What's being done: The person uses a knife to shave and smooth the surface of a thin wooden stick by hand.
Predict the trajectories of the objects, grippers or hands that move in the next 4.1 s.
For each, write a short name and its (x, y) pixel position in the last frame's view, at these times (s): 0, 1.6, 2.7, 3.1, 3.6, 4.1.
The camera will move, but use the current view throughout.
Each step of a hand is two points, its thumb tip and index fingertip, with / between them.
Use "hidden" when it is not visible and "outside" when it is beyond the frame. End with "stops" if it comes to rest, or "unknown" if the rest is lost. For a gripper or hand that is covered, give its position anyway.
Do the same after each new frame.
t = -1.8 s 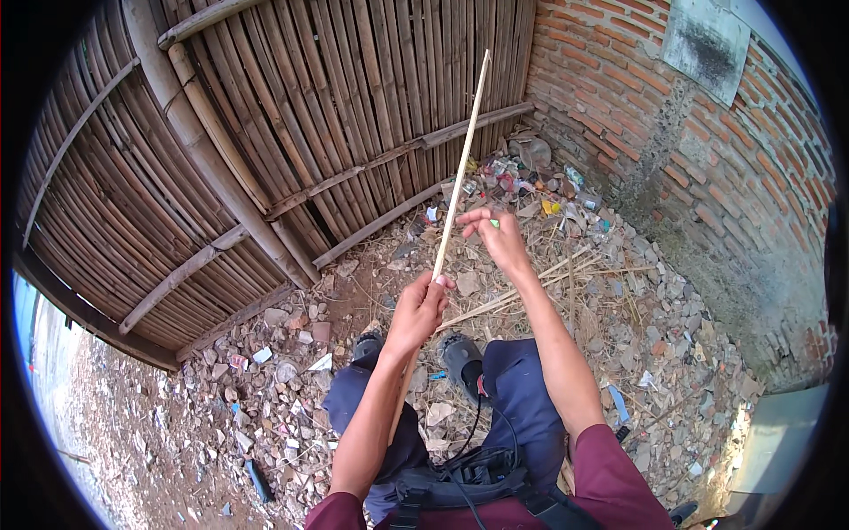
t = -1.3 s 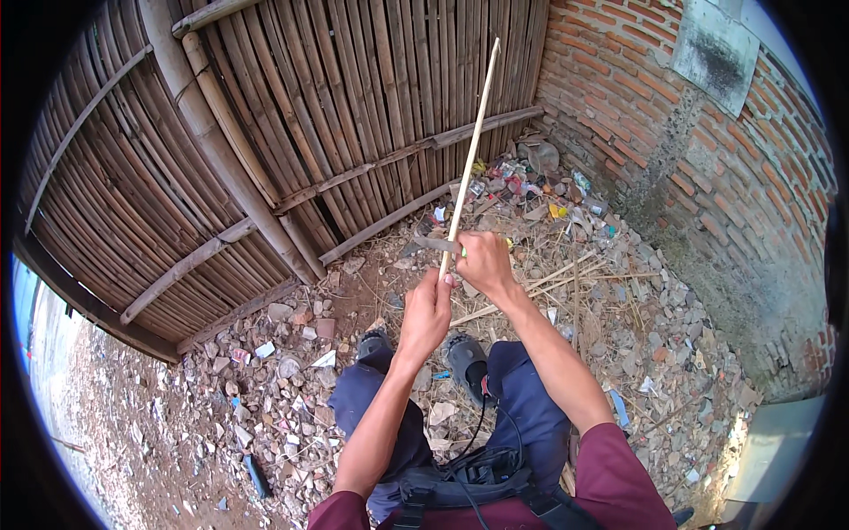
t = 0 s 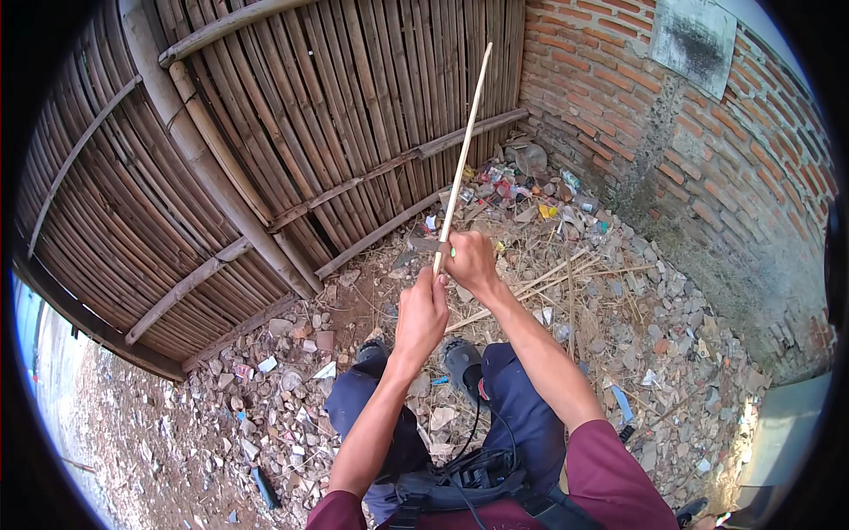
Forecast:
thin pale bamboo stick: (444, 237) (446, 247) (442, 229) (439, 230) (449, 272) (441, 264)
green-handled knife: (446, 249) (488, 212) (451, 241) (446, 237) (490, 204) (486, 230)
left hand: (441, 277)/(437, 285) (443, 294)/(442, 304) (439, 273)/(432, 281) (435, 277)/(427, 285) (437, 333)/(428, 339) (431, 307)/(429, 318)
right hand: (440, 238)/(448, 247) (467, 218)/(450, 213) (452, 234)/(449, 237) (450, 231)/(446, 236) (487, 205)/(483, 207) (473, 214)/(459, 213)

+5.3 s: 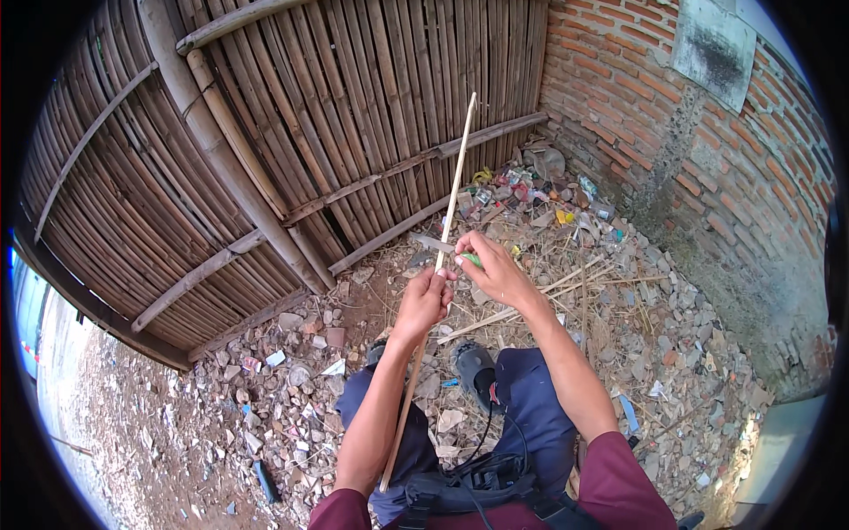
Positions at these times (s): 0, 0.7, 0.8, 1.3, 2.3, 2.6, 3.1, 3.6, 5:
thin pale bamboo stick: (436, 272) (434, 271) (431, 271) (428, 274) (445, 297) (442, 290) (452, 272) (445, 270) (450, 265)
green-handled knife: (452, 250) (449, 261) (444, 261) (445, 268) (492, 214) (496, 217) (472, 251) (459, 254) (462, 248)
left hand: (442, 269)/(456, 278) (434, 272)/(446, 288) (431, 273)/(442, 290) (430, 279)/(440, 296) (441, 303)/(439, 324) (441, 300)/(442, 320) (453, 277)/(455, 289) (447, 271)/(452, 290) (448, 279)/(448, 283)
right hand: (461, 260)/(466, 250) (457, 272)/(457, 265) (454, 272)/(454, 265) (458, 281)/(454, 273) (496, 227)/(493, 225) (501, 229)/(503, 213) (473, 257)/(468, 261) (469, 253)/(462, 250) (472, 250)/(467, 246)

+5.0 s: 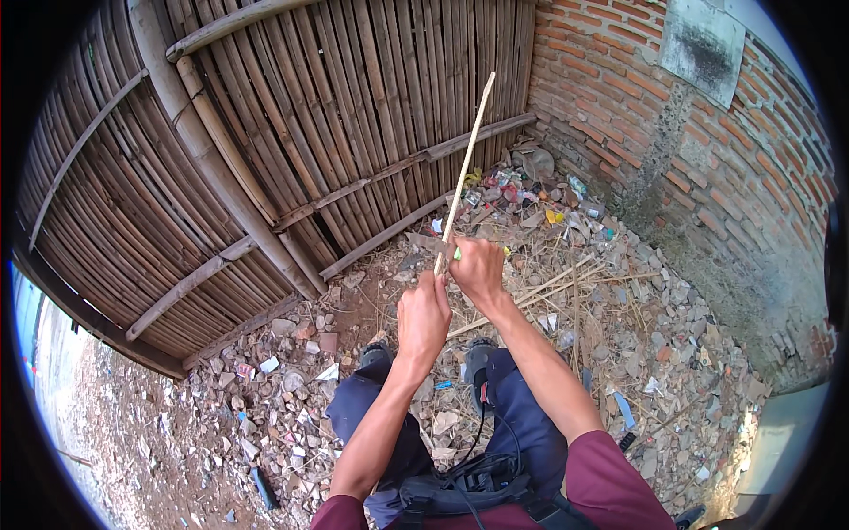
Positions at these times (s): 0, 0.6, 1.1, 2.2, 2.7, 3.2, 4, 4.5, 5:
thin pale bamboo stick: (438, 268) (434, 289) (442, 343) (431, 300) (430, 295) (427, 299) (426, 312) (432, 318) (428, 366)
green-handled knife: (450, 250) (460, 236) (537, 220) (483, 242) (448, 258) (449, 245) (456, 237) (462, 234) (498, 219)
left hand: (436, 282)/(437, 286) (438, 299)/(429, 308) (435, 361)/(437, 373) (438, 277)/(452, 288) (437, 279)/(446, 292) (434, 287)/(436, 300) (433, 304)/(430, 313) (439, 309)/(433, 317) (432, 356)/(428, 363)
right hand: (460, 253)/(454, 249) (465, 232)/(461, 230) (526, 221)/(516, 222) (472, 242)/(459, 242) (458, 261)/(456, 257) (456, 246)/(454, 242) (464, 240)/(459, 230) (466, 234)/(462, 228) (495, 224)/(493, 222)

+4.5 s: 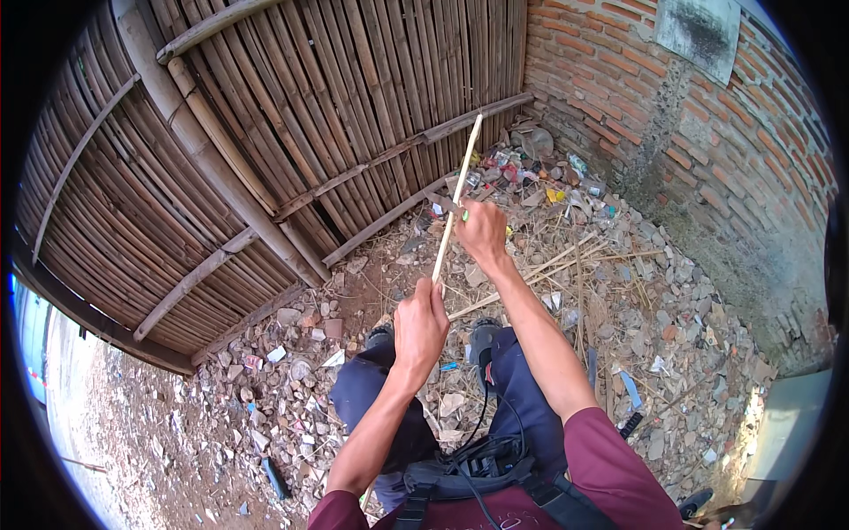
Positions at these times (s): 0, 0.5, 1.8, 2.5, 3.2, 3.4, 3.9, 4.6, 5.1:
thin pale bamboo stick: (431, 295) (429, 344) (425, 289) (424, 300) (427, 375) (421, 376) (423, 337) (427, 321) (411, 332)
green-handled knife: (460, 212) (496, 196) (447, 222) (451, 220) (507, 193) (522, 196) (507, 192) (501, 205) (448, 230)
left hand: (438, 286)/(432, 295) (433, 334)/(429, 342) (431, 271)/(443, 282) (431, 278)/(432, 294) (434, 359)/(433, 370) (429, 360)/(430, 373) (430, 341)/(431, 352) (447, 264)/(453, 264) (436, 265)/(435, 267)
right hand: (464, 212)/(459, 206) (493, 202)/(491, 199) (456, 227)/(449, 223) (454, 219)/(449, 217) (502, 194)/(501, 195) (509, 197)/(501, 197) (483, 191)/(472, 190) (476, 210)/(463, 207) (450, 234)/(446, 228)

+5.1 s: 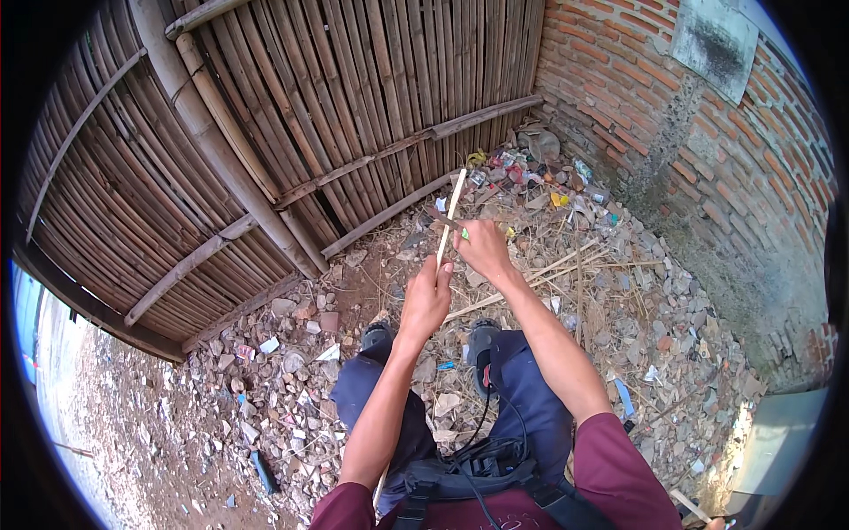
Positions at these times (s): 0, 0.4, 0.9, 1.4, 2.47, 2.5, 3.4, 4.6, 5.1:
thin pale bamboo stick: (418, 333) (418, 332) (420, 335) (432, 365) (413, 337) (413, 337) (411, 350) (418, 337) (428, 367)
green-handled knife: (459, 229) (454, 227) (457, 216) (518, 212) (461, 213) (460, 213) (469, 208) (463, 216) (513, 213)
left hand: (448, 265)/(446, 267) (444, 266)/(441, 272) (445, 268)/(437, 273) (462, 305)/(454, 309) (439, 271)/(433, 278) (440, 272)/(433, 279) (451, 286)/(441, 293) (440, 270)/(445, 282) (461, 301)/(461, 310)
right hand: (462, 234)/(457, 227) (464, 233)/(454, 225) (456, 211)/(456, 213) (495, 206)/(496, 215) (467, 218)/(460, 212) (467, 218)/(460, 213) (485, 212)/(484, 211) (465, 216)/(462, 215) (507, 211)/(510, 217)

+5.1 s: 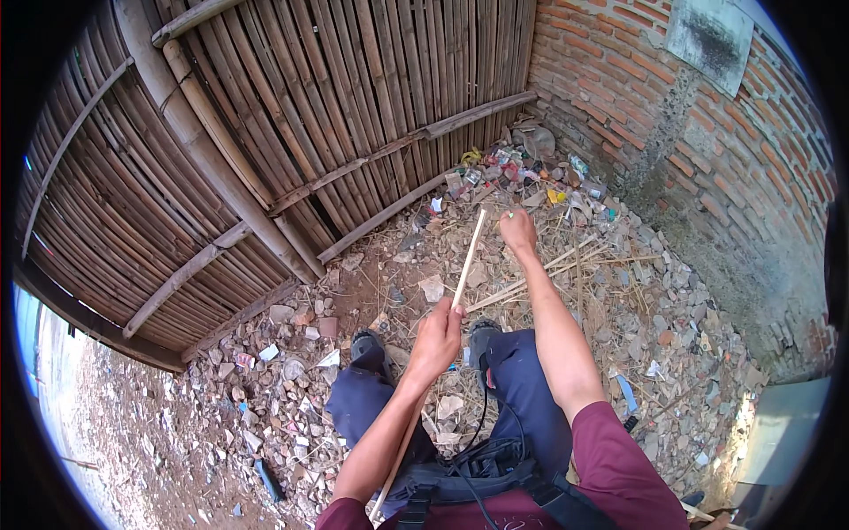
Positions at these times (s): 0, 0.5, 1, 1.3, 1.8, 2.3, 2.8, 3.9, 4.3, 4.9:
thin pale bamboo stick: (428, 375) (429, 352) (428, 357) (435, 357) (453, 344) (433, 327) (435, 329) (427, 354) (424, 399) (410, 324)
green-handled knife: (508, 213) (502, 196) (513, 198) (516, 202) (539, 197) (528, 202) (463, 238) (483, 212) (515, 209) (518, 201)
left hand: (459, 307)/(459, 316) (449, 284)/(467, 289) (455, 287)/(472, 294) (451, 282)/(476, 298) (471, 330)/(480, 330) (448, 291)/(462, 299) (448, 281)/(461, 295) (446, 317)/(443, 326) (445, 364)/(441, 372) (415, 314)/(437, 337)
right hand: (502, 212)/(505, 217) (483, 206)/(466, 202) (487, 198)/(474, 205) (494, 198)/(478, 201) (525, 187)/(510, 187) (512, 204)/(498, 202) (473, 243)/(461, 238) (483, 217)/(477, 206) (513, 211)/(513, 215) (500, 193)/(478, 193)

